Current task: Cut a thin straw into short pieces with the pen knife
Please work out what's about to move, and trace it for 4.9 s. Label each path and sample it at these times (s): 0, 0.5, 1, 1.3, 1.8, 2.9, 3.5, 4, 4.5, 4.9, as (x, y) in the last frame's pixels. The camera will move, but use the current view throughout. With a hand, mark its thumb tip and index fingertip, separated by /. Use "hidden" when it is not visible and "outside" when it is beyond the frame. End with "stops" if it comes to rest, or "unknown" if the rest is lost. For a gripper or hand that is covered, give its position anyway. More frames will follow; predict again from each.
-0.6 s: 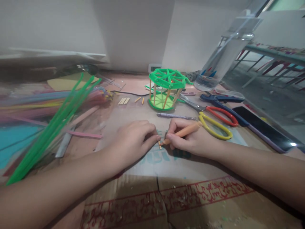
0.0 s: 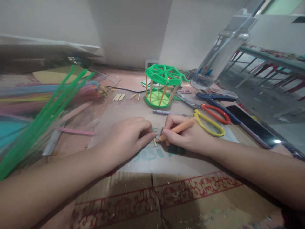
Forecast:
left hand: (153, 134)/(148, 139) (153, 134)/(148, 139) (153, 134)/(147, 139) (152, 134)/(148, 139) (152, 134)/(148, 139) (151, 145)/(148, 140) stops
right hand: (159, 135)/(168, 137) (158, 140)/(168, 140) (159, 134)/(168, 136) (159, 134)/(167, 136) (159, 137)/(169, 138) (159, 135)/(167, 136) (156, 133)/(165, 132) (156, 132)/(166, 133) (156, 130)/(164, 132) (155, 131)/(164, 132)

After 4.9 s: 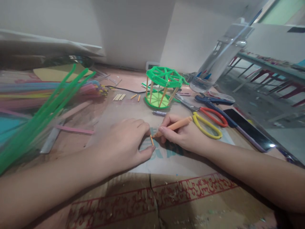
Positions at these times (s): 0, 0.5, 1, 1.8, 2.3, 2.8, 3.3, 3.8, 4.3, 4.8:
left hand: (150, 146)/(144, 142) (150, 146)/(143, 143) (149, 145)/(144, 142) (150, 146)/(143, 143) (149, 145)/(143, 144) (147, 146)/(143, 143) (148, 146)/(143, 142) (147, 146)/(144, 143) (148, 146)/(144, 142) (149, 137)/(144, 142)
right hand: (154, 132)/(163, 133) (154, 130)/(162, 132) (153, 130)/(162, 131) (154, 134)/(165, 134) (153, 134)/(165, 134) (152, 137)/(164, 137) (152, 137)/(164, 136) (151, 142)/(164, 140) (151, 143)/(164, 140) (153, 141)/(165, 138)

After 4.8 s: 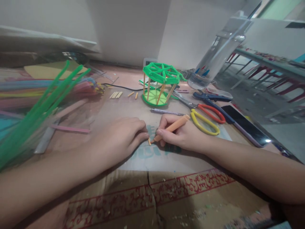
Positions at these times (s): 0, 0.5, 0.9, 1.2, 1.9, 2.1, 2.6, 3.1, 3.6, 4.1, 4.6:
left hand: (146, 135)/(142, 140) (149, 135)/(142, 139) (149, 136)/(142, 138) (149, 135)/(142, 139) (148, 143)/(142, 139) (148, 144)/(143, 139) (147, 144)/(143, 139) (147, 144)/(139, 142) (147, 144)/(138, 142) (146, 145)/(138, 143) (147, 134)/(139, 141)
right hand: (150, 138)/(163, 135) (150, 138)/(163, 136) (150, 138)/(163, 136) (150, 137)/(163, 135) (150, 134)/(160, 134) (150, 130)/(159, 130) (150, 132)/(160, 131) (150, 130)/(158, 131) (150, 132)/(160, 131) (150, 136)/(160, 134) (149, 139)/(161, 137)

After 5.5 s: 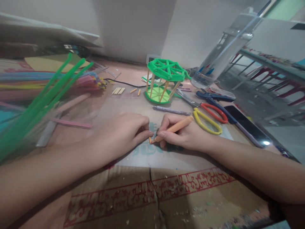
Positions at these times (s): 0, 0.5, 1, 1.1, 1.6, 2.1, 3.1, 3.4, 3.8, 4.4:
orange pen-shaped tool: (173, 128) (174, 128) (172, 128) (173, 129) (172, 128) (172, 127) (174, 122) (174, 125) stops
short thin orange-yellow stick: (150, 141) (150, 140) (150, 140) (150, 140) (149, 139) (150, 138) (151, 134) stops
left hand: (151, 133)/(140, 137) (150, 133)/(141, 137) (152, 134)/(144, 135) (152, 134)/(144, 135) (148, 132)/(142, 136) (148, 130)/(143, 135) (149, 139)/(144, 136) (150, 139)/(145, 136) (150, 127)/(148, 132) (151, 128)/(147, 132)
right hand: (152, 138)/(163, 136) (152, 139)/(163, 137) (152, 135)/(163, 135) (151, 136)/(163, 136) (151, 135)/(162, 135) (151, 134)/(162, 134) (156, 124)/(163, 128) (153, 131)/(165, 132) (153, 129)/(165, 132) (153, 128)/(165, 131)

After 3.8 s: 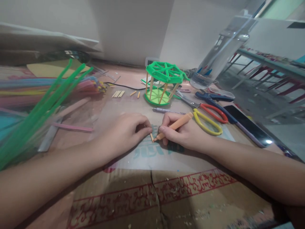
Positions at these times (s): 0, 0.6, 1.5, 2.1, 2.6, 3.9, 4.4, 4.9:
orange pen-shaped tool: (174, 127) (174, 126) (173, 124) (174, 125) (173, 122) (175, 127) (175, 123) (174, 120)
left hand: (151, 129)/(148, 135) (151, 130)/(147, 135) (151, 129)/(147, 134) (150, 129)/(147, 134) (152, 129)/(146, 135) (153, 128)/(147, 134) (151, 140)/(149, 135) (151, 140)/(148, 134)
right hand: (153, 131)/(165, 134) (153, 130)/(165, 133) (153, 129)/(164, 131) (153, 130)/(164, 132) (153, 125)/(164, 128) (153, 133)/(166, 132) (153, 126)/(165, 129) (153, 123)/(165, 126)

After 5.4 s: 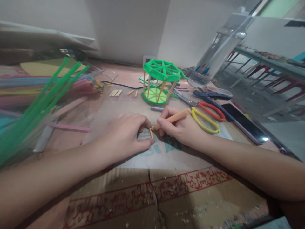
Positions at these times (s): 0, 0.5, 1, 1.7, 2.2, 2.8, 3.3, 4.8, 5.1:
right hand: (151, 122)/(162, 125) (152, 120)/(163, 124) (153, 121)/(163, 125) (156, 119)/(164, 125) (155, 118)/(163, 123) (152, 120)/(162, 124) stops

